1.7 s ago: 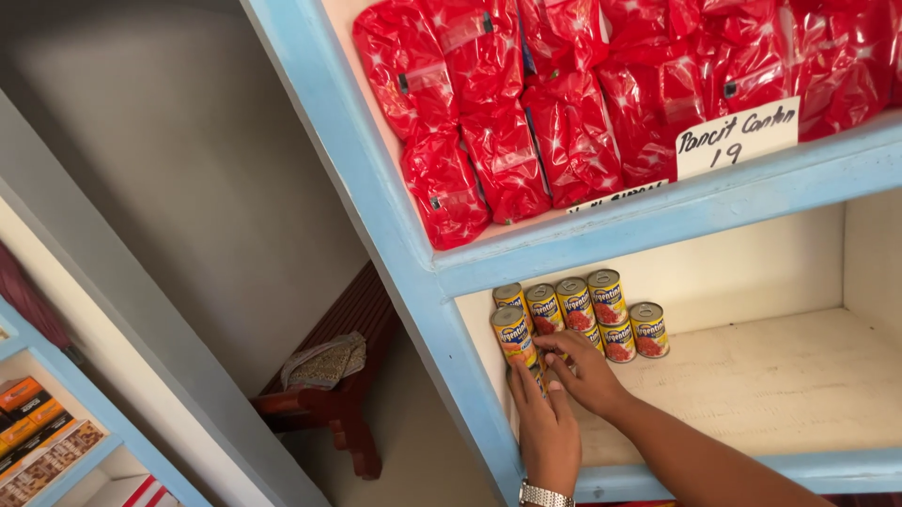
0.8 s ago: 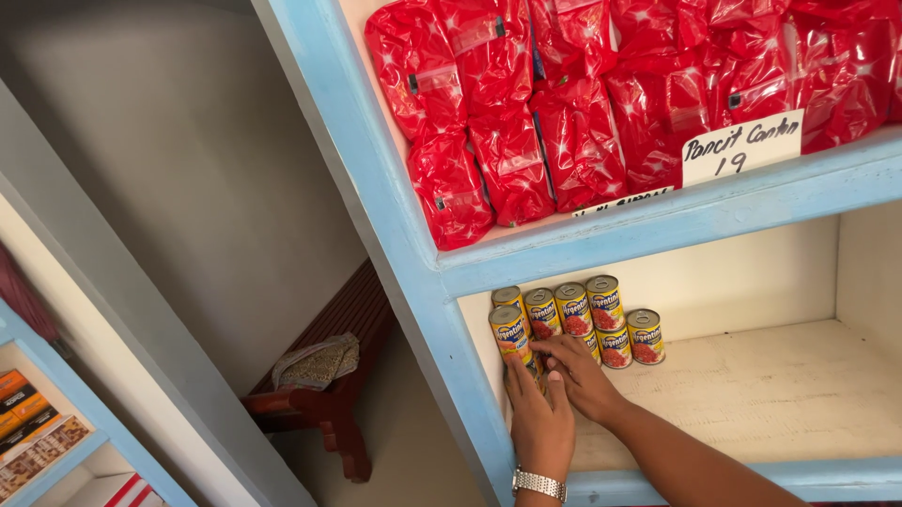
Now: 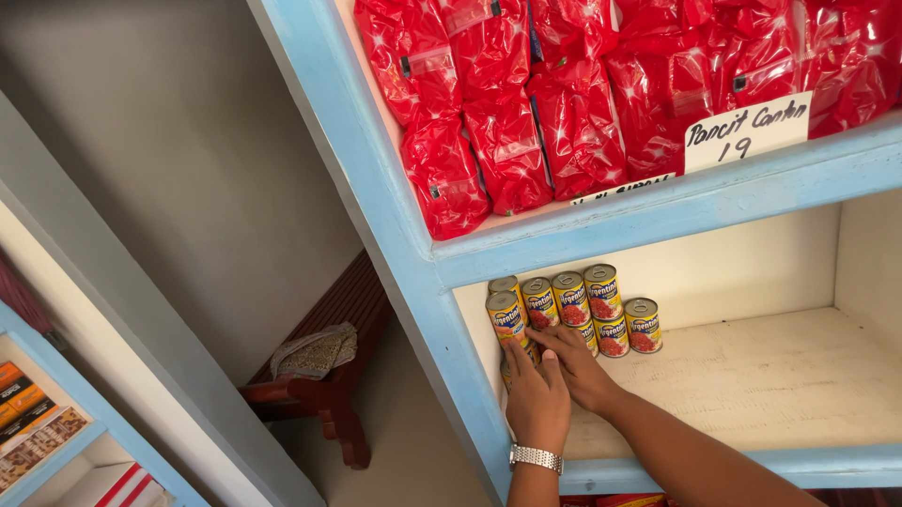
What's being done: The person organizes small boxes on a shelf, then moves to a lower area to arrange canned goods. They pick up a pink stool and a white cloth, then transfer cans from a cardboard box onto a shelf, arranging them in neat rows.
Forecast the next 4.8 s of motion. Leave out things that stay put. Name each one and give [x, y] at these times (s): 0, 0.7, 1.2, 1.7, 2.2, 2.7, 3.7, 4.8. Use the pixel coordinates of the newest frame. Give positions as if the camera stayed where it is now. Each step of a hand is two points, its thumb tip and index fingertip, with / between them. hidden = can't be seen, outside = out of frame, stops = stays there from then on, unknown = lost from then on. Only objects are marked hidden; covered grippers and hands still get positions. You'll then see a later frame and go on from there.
left hand: [550, 352]/[508, 339] [550, 355]/[508, 341] [586, 419]/[569, 386] [573, 410]/[564, 391] [657, 500]/[644, 467] outside outside outside
right hand: [541, 363]/[530, 329] [540, 361]/[529, 328] [558, 336]/[548, 314] [654, 419]/[649, 388] outside outside outside outside

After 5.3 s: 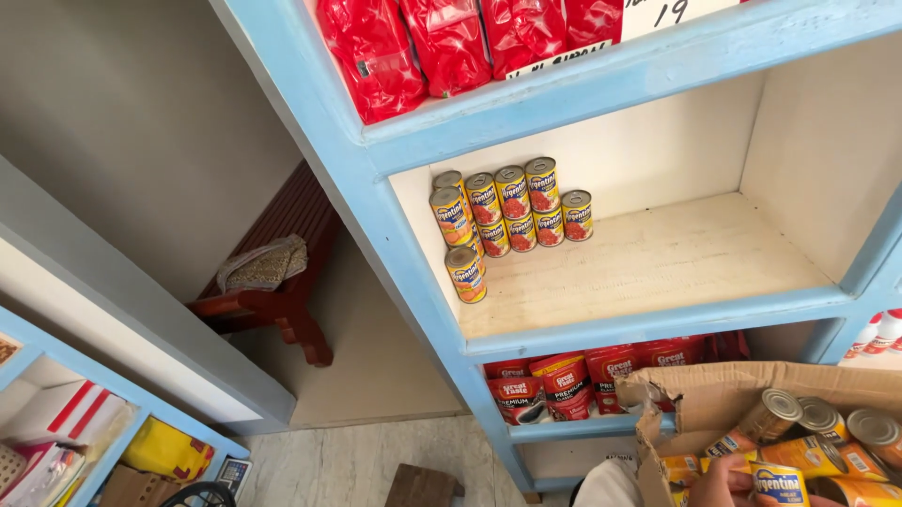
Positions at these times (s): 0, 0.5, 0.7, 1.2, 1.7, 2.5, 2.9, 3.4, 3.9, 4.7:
yellow Argentina can with blue label panel: [775, 486] [767, 450] [734, 419] [630, 322] [589, 281] [565, 267] [553, 269] [520, 271] [502, 273] [491, 275]
left hand: [769, 497]/[746, 463] [736, 473]/[735, 442] [715, 444]/[698, 400] [621, 359]/[601, 313] [589, 325]/[561, 275] [554, 300]/[541, 260] [559, 305]/[534, 268] [544, 309]/[508, 281] [542, 315]/[498, 289] [539, 316]/[492, 294]
right hand: [767, 486]/[748, 476] [834, 463]/[826, 445] [782, 441]/[779, 412] [651, 356]/[656, 313] [606, 307]/[610, 269] [579, 288]/[582, 256] [581, 285]/[573, 268] [550, 289]/[537, 272] [534, 293]/[519, 274] [534, 305]/[511, 282]

